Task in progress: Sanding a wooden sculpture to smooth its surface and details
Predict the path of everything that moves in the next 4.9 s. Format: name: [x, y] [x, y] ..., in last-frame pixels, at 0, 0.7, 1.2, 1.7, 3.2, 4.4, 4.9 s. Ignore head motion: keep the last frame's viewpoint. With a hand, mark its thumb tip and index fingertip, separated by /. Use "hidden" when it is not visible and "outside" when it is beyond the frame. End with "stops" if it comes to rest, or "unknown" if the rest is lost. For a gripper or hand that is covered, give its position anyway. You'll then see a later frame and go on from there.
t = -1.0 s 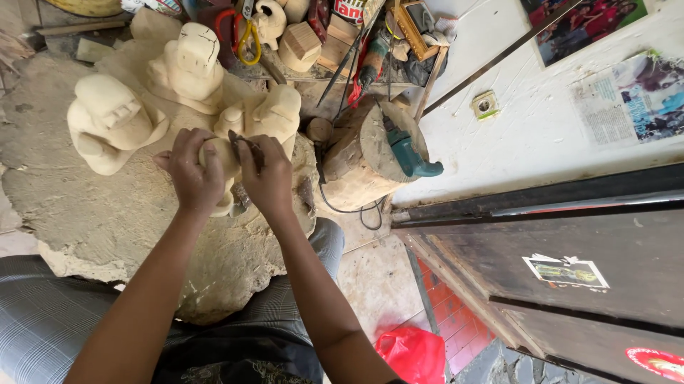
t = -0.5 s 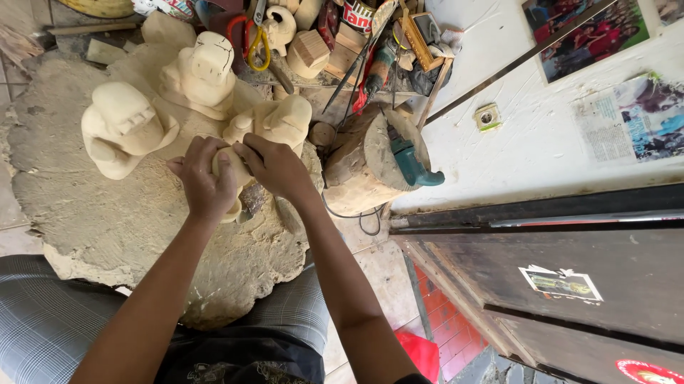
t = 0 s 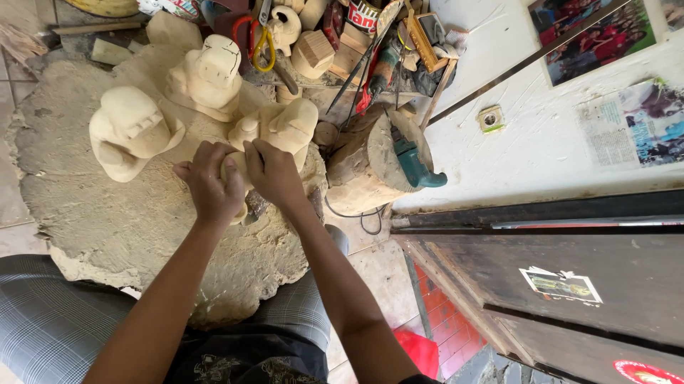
left hand: [235, 161]/[236, 158] [236, 159]/[239, 157] [236, 160]/[238, 157] [238, 161]/[241, 156] [236, 157]/[241, 155] [245, 143]/[247, 166] [230, 153]/[242, 154]
right hand: [247, 147]/[252, 164] [251, 146]/[255, 163] [254, 165]/[258, 178] [244, 137]/[249, 153] [246, 146]/[251, 160] [271, 158]/[262, 171] [253, 156]/[256, 174]

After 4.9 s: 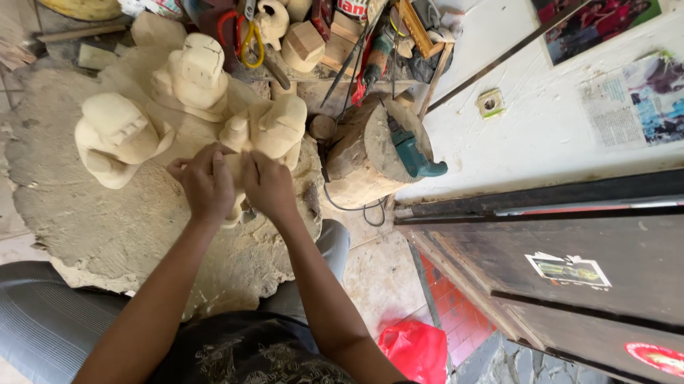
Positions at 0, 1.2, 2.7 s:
right hand: [240, 158]/[245, 176] [241, 149]/[245, 170] [290, 171]/[282, 202]

